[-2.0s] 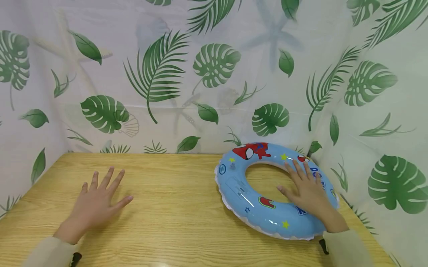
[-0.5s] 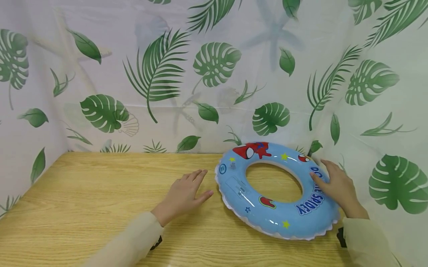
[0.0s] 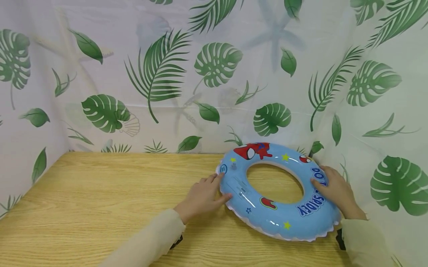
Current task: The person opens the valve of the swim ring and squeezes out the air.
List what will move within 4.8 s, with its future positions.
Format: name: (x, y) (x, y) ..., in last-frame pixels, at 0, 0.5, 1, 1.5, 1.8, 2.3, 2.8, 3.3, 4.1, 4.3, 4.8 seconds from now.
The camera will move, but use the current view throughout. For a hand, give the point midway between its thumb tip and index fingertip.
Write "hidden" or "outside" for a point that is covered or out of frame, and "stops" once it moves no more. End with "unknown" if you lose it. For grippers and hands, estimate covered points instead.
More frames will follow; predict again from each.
blue Spider-Man swim ring: (278, 191) (278, 191) (275, 191) (267, 192) (259, 192) (245, 192) (231, 192) (218, 192) (212, 192) stops
left hand: (233, 179) (235, 180) (231, 180) (224, 181) (216, 182) (201, 182) (188, 182) (175, 182) (169, 181) (169, 178) (176, 164)
right hand: (314, 170) (312, 171) (310, 171) (302, 171) (296, 171) (283, 170) (272, 171) (261, 172) (257, 173) (257, 172) (243, 162)

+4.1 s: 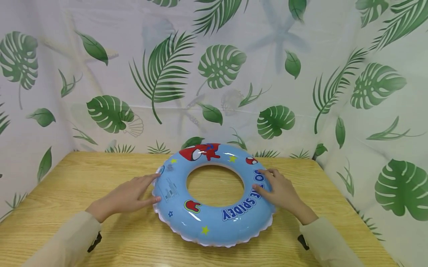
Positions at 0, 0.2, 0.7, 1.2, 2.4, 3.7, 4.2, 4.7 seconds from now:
left hand: (172, 181) (172, 178) (179, 165) (181, 161) (183, 165) stops
right hand: (260, 174) (260, 174) (245, 164) (222, 158) (193, 164) (187, 167) stops

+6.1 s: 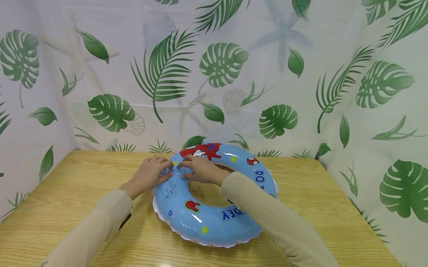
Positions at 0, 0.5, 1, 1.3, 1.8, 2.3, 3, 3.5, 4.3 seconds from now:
right hand: (189, 170) (194, 171) (220, 162) (235, 159) (243, 161) (242, 163) (242, 165) stops

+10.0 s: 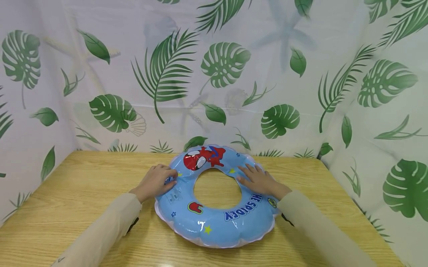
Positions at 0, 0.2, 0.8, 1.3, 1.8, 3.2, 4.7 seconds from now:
right hand: (243, 169) (244, 174) (243, 185) unknown

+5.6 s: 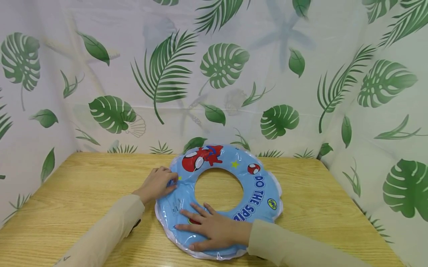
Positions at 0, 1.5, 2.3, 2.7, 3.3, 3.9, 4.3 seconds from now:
left hand: (187, 181) (218, 204) unknown
right hand: (192, 227) (245, 175) unknown

